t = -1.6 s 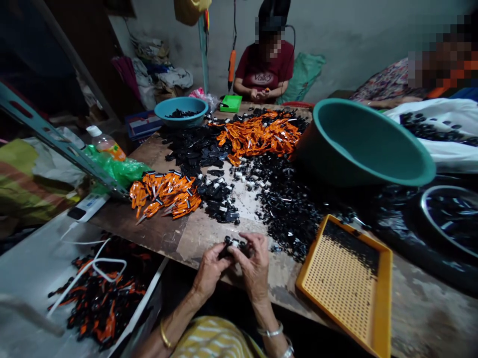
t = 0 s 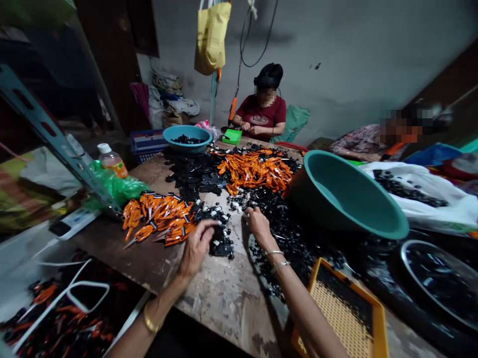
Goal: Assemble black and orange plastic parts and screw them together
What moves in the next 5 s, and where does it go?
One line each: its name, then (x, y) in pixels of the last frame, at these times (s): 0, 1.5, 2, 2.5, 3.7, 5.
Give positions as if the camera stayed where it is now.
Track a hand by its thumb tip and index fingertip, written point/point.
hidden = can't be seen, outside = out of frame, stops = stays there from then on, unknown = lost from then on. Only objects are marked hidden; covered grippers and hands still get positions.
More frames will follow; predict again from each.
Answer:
white gearbox with black wheels: hidden (242, 296) (234, 288) (230, 283) hidden hidden
left hand: (210, 228)/(216, 223) (228, 288)/(228, 276) (236, 299)/(235, 282) (233, 300)/(240, 292) (208, 221)/(211, 213) (254, 279)/(262, 270)
right hand: (248, 215)/(246, 215) (244, 292)/(244, 293) (241, 300)/(239, 292) (234, 294)/(232, 292) (249, 300)/(245, 292) (256, 277)/(255, 272)

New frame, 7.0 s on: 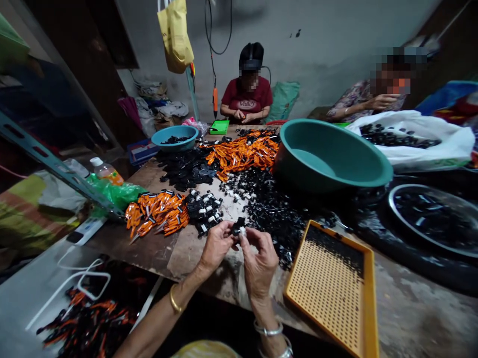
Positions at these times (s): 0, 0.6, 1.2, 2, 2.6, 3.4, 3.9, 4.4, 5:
white gearbox with black wheels: (243, 232) (244, 232) (243, 243) (230, 237) hidden hidden hidden hidden hidden
black plastic chassis plate: (238, 227) (236, 236) (235, 248) (223, 238) hidden hidden hidden hidden hidden
black plastic chassis plate: hidden hidden hidden hidden hidden hidden (193, 189) (215, 233) (220, 247)
white gearbox with black wheels: hidden hidden hidden hidden hidden hidden hidden (215, 223) (222, 239)
left hand: (244, 235)/(240, 230) (241, 241)/(241, 241) (240, 257)/(239, 255) (218, 235)/(227, 230) (180, 184)/(177, 181) (189, 183)/(187, 181) (195, 191)/(194, 193) (218, 238)/(226, 230) (217, 248)/(223, 246)
right hand: (245, 235)/(245, 230) (246, 235)/(248, 233) (244, 248)/(243, 236) (235, 246)/(242, 235) (239, 262)/(235, 262) (242, 217)/(240, 218) (235, 196)/(233, 196) (217, 223)/(218, 220) (229, 247)/(226, 241)

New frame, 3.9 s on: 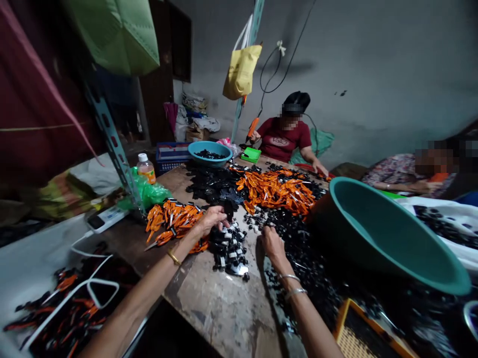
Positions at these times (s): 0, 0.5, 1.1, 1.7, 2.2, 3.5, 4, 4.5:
black plastic chassis plate: (227, 213) (242, 273) (250, 297) (247, 283) (247, 294) (243, 294) hidden hidden
white gearbox with black wheels: hidden (250, 265) (254, 287) (257, 287) (252, 288) (250, 287) hidden hidden
left hand: (230, 216)/(227, 217) (246, 282)/(255, 275) (246, 296)/(251, 295) (253, 292)/(253, 285) (245, 297)/(251, 297) (244, 296)/(248, 289) (239, 238)/(241, 237) unknown
right hand: (263, 234)/(261, 233) (254, 267)/(252, 262) (264, 303)/(262, 295) (261, 296)/(260, 290) (255, 299)/(256, 293) (255, 310)/(265, 293) (260, 325)/(256, 318) (261, 329)/(256, 321)

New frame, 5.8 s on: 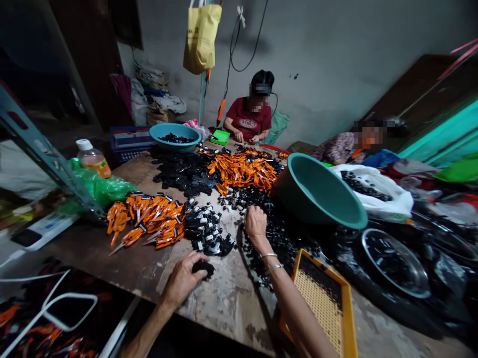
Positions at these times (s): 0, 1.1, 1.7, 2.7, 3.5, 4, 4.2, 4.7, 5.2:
black plastic chassis plate: (203, 267) (218, 270) (225, 277) (228, 284) (234, 291) (225, 248) hidden hidden hidden
white gearbox with black wheels: hidden (226, 279) (231, 277) (233, 277) (235, 280) (231, 248) hidden hidden hidden
left hand: (203, 272)/(209, 265) (226, 279)/(227, 267) (231, 286)/(237, 281) (225, 288)/(233, 286) (239, 308)/(236, 312) (223, 256)/(226, 254) (218, 237)/(223, 232) (233, 207)/(230, 206) (242, 237)/(244, 235)
right hand: (247, 213)/(246, 214) (230, 292)/(225, 290) (236, 282)/(235, 281) (236, 276)/(238, 274) (234, 285)/(234, 281) (245, 282)/(245, 270) (246, 289)/(242, 285) (247, 295)/(240, 295) (266, 261)/(265, 249)

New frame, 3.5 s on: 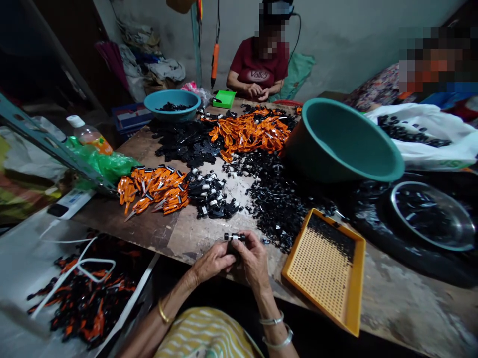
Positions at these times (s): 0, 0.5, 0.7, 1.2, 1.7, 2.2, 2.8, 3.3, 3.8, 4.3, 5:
black plastic chassis plate: (235, 246) (226, 211) hidden hidden hidden hidden hidden hidden hidden hidden hidden
white gearbox with black wheels: (235, 237) (232, 210) hidden hidden hidden hidden hidden hidden hidden hidden hidden
white gearbox with black wheels: hidden hidden hidden hidden (244, 204) (268, 227) (250, 234) (256, 212) (254, 212) (252, 220) hidden
black plastic chassis plate: hidden hidden hidden hidden hidden hidden hidden (235, 199) (246, 217) (246, 228) hidden
left hand: (238, 259)/(237, 262) (225, 217)/(228, 215) (219, 201)/(224, 197) (235, 172)/(233, 172) (243, 199)/(246, 197) (219, 176)/(218, 172) (204, 163)/(201, 159) (238, 198)/(237, 201) (244, 221)/(248, 222) (248, 227)/(247, 232) (198, 171)/(197, 173)
right hand: (234, 241)/(236, 238) (246, 238)/(247, 228) (247, 244)/(243, 241) (248, 249)/(241, 249) (265, 218)/(265, 208) (270, 232)/(268, 226) (255, 239)/(251, 235) (259, 219)/(260, 213) (258, 217)/(258, 215) (256, 222)/(263, 214) (248, 243)/(243, 241)

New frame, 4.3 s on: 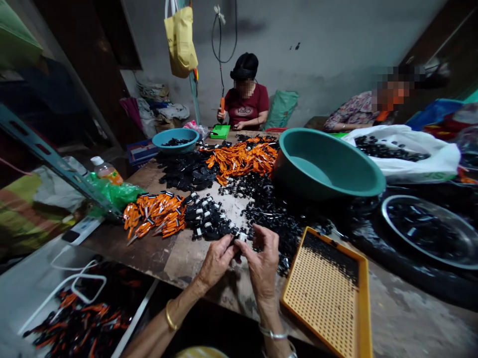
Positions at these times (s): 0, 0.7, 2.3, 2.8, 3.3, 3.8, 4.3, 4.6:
white gearbox with black wheels: hidden hidden (246, 259) (244, 260) (241, 260) (243, 240) (246, 243) (243, 246)
black plastic chassis plate: hidden hidden hidden hidden (198, 169) (229, 225) (235, 243) (235, 246)
left hand: (237, 246)/(238, 252) (196, 195)/(195, 197) (219, 217)/(224, 211) (194, 184)/(193, 180) (200, 168)/(202, 162) (224, 234)/(228, 216) (239, 253)/(239, 245) (243, 256)/(242, 246)
right hand: (243, 240)/(250, 232) (240, 263)/(237, 262) (248, 263)/(247, 258) unknown

